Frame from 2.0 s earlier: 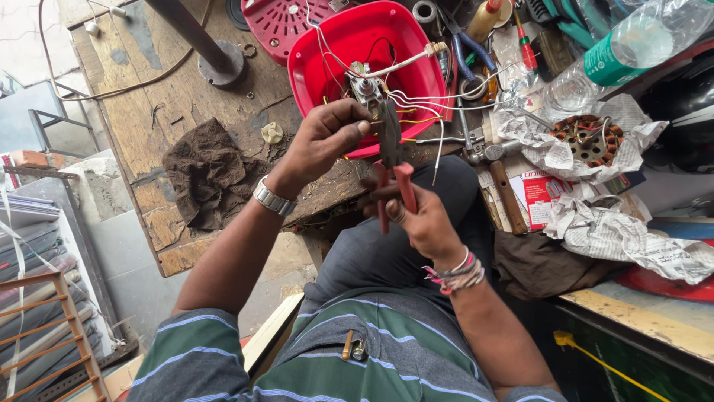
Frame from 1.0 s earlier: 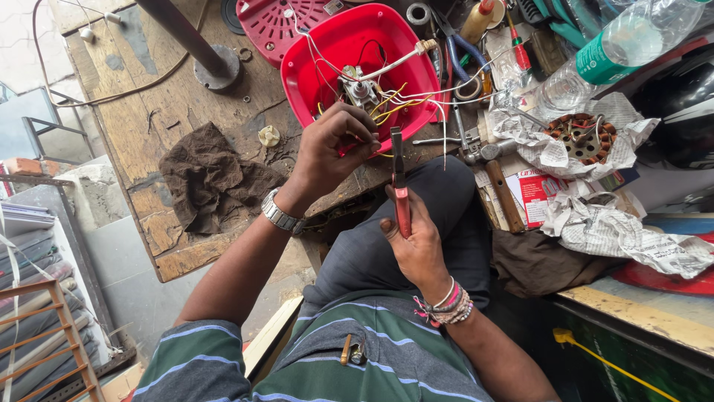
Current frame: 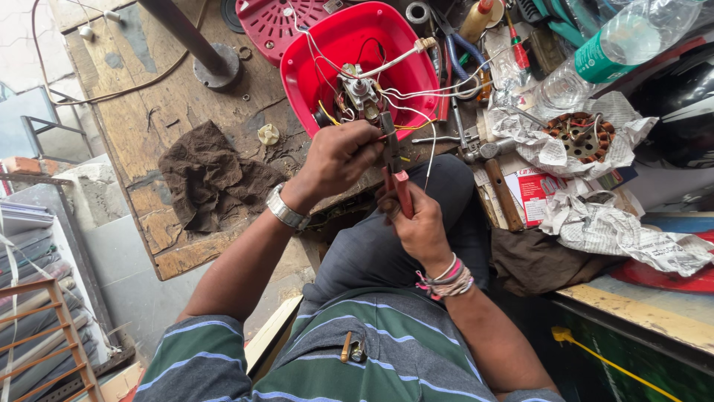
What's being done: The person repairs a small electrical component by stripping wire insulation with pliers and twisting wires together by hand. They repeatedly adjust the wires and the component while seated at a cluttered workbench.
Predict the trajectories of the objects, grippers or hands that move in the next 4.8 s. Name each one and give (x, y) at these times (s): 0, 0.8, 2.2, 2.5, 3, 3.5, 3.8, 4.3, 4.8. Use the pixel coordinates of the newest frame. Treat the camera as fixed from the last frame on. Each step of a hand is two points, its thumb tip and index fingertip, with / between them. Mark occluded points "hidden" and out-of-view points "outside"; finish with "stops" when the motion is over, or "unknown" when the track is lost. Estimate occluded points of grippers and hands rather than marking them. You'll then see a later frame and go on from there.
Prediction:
red-handled pliers: (396, 168) (393, 160) (410, 229) (400, 258) stops
yellow wires: (397, 130) (396, 135) (389, 132) (393, 129) (386, 127) (383, 122) (384, 121) (376, 169) (392, 185)
left hand: (379, 148)/(378, 142) (378, 136)/(371, 137) (373, 138)/(372, 136) (370, 138)/(367, 136) (379, 130)/(385, 126) (382, 127)/(385, 120) (378, 128)/(380, 122) (386, 125)/(385, 115) (411, 129)/(400, 111)
right hand: (380, 202)/(382, 195) (377, 196)/(385, 166) (415, 261)/(414, 234) (427, 290)/(404, 266) (426, 201)/(425, 183) (397, 127)/(391, 112) (393, 121)/(395, 108) (386, 154)/(395, 155) (402, 178)/(399, 185)

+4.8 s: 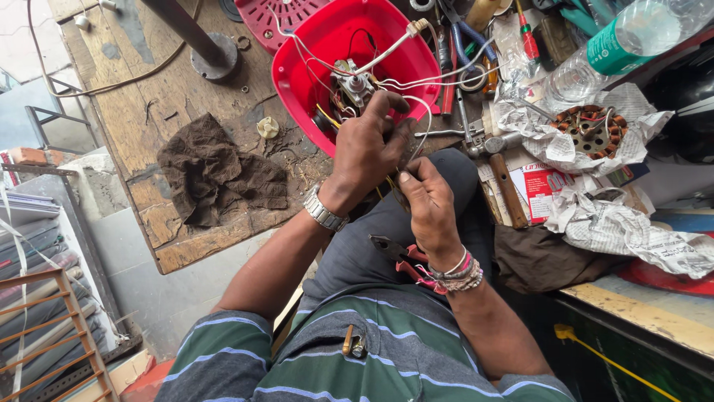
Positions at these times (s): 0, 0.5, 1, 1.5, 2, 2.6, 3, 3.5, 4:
red-handled pliers: (405, 259) (405, 259) (403, 258) (408, 257) (441, 252) (417, 209) (409, 201) (411, 211) (391, 231)
red appliance housing with motor: (355, 76) (358, 77) (341, 58) (340, 57) (340, 57) (340, 57) (340, 57) (338, 59) (335, 52)
yellow wires: (393, 181) (401, 188) (370, 149) (376, 131) (380, 124) (374, 131) (372, 137) (382, 148) (338, 103)
left hand: (412, 123)/(400, 104) (420, 132)/(412, 113) (370, 82)/(365, 70) (370, 109)/(372, 100) (374, 121)/(380, 116) (362, 123)/(377, 118) (371, 123)/(378, 122) (376, 135)/(383, 130) (325, 87)/(330, 55)
right hand: (404, 173)/(400, 180) (414, 185)/(409, 192) (412, 254)/(421, 231) (434, 295)/(426, 253) (443, 291)/(446, 243) (416, 257)/(427, 218) (427, 244)/(411, 236) (422, 259)/(412, 252) (396, 271)/(405, 238)

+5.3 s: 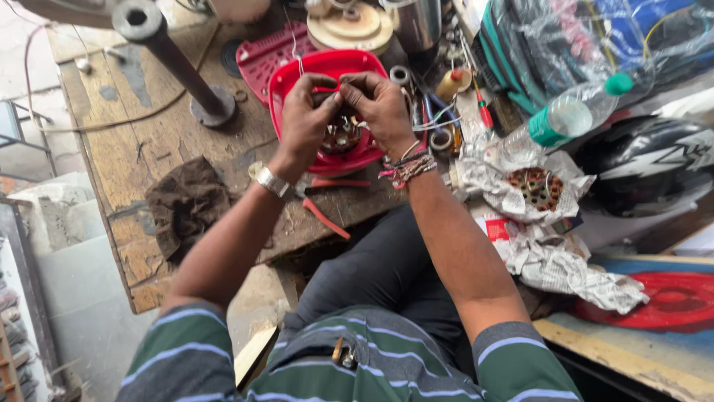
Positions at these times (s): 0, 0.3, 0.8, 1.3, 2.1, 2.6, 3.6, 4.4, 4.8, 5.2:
yellow wires: (338, 92) (336, 100) (330, 106) (328, 108) (340, 111) (340, 104) stops
left hand: (340, 91)/(336, 82) (337, 100)/(338, 92) (331, 90)/(331, 91) (332, 92)/(337, 95) stops
right hand: (345, 86)/(342, 81) (343, 94)/(340, 87) (339, 99)/(338, 93) (336, 102)/(339, 94) (347, 94)/(343, 89) (342, 101)/(345, 82) (352, 89)/(348, 88) (349, 92)/(345, 114) (341, 99)/(341, 86) (345, 93)/(348, 106)

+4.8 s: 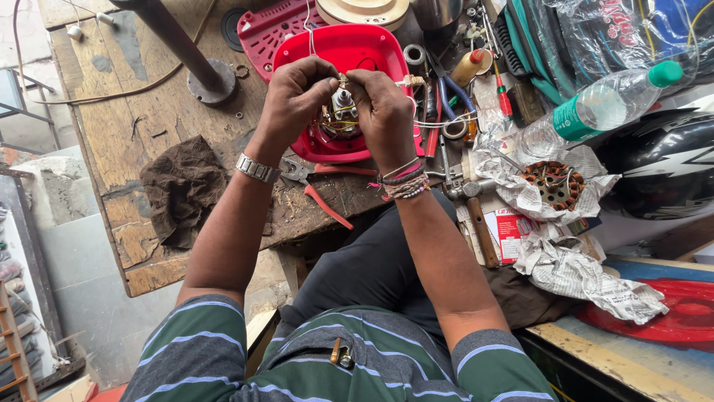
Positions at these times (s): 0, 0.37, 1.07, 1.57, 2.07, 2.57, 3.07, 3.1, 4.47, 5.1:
yellow wires: (343, 85) (347, 88) (343, 88) (346, 96) (352, 102) (353, 99) (352, 93) (351, 93) (367, 68) (368, 62)
left hand: (336, 81)/(339, 80) (339, 87)/(341, 83) (338, 85)/(341, 83) (341, 90)/(345, 81) (333, 75)/(337, 69) (347, 93)/(347, 75) (359, 112)/(361, 88) (359, 109)/(362, 87) (363, 84)/(363, 54) (360, 74)/(356, 75)
right hand: (350, 86)/(351, 72) (355, 78)/(357, 93) (348, 86)/(352, 83) (348, 88)/(352, 81) (364, 75)/(367, 77) (363, 74)/(368, 75) (354, 80)/(360, 80) (353, 81)/(360, 80) (370, 72)/(373, 71) (401, 139)/(406, 130)

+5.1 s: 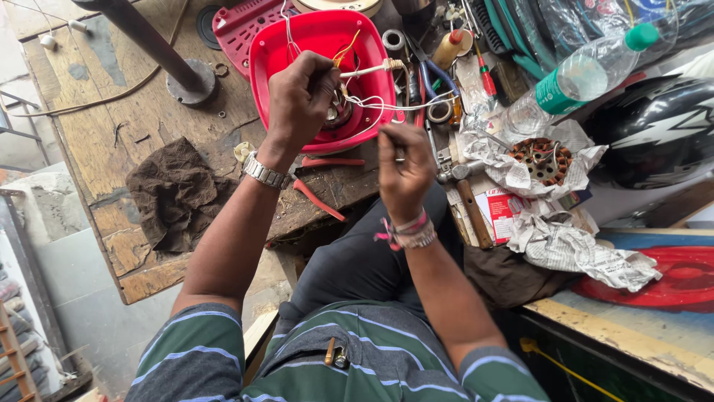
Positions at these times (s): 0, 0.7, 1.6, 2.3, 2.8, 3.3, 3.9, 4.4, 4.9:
yellow wires: (344, 56) (325, 57) stops
white wires: (385, 108) (385, 108) (379, 122) (369, 134) (381, 116) (394, 113) (397, 113) (401, 116) (390, 116)
left hand: (337, 69)/(332, 70) (312, 57)/(311, 61) (317, 59)/(316, 64) stops
right hand: (383, 133)/(387, 124) (381, 149)/(361, 121) (365, 133)/(372, 129) (372, 191)/(368, 176) (436, 181)/(441, 179) (451, 101)/(450, 103) (461, 130)/(465, 126) (475, 146)/(478, 146) (501, 146)/(503, 146)

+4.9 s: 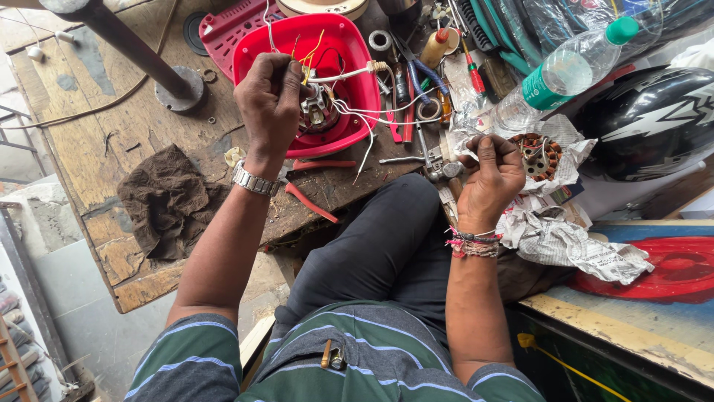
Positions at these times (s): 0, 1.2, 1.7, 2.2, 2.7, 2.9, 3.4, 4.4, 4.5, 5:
red appliance housing with motor: (307, 85) (307, 85) (307, 85) (307, 85) (299, 88) (300, 90) (300, 90) (290, 89) stops
yellow wires: (308, 59) (307, 61) (309, 63) (304, 55) (319, 65) (325, 77) stops
white wires: (377, 116) (377, 116) (377, 116) (377, 116) (377, 116) (328, 105) (321, 102) (334, 111) stops
left hand: (298, 63)/(297, 66) (296, 62)/(296, 65) (296, 62)/(296, 66) (295, 58)/(294, 65) (310, 77)/(308, 69) (310, 79)/(309, 71) (308, 76)/(309, 69) (325, 99)/(323, 89) (323, 100)/(323, 90) (327, 105)/(323, 93)

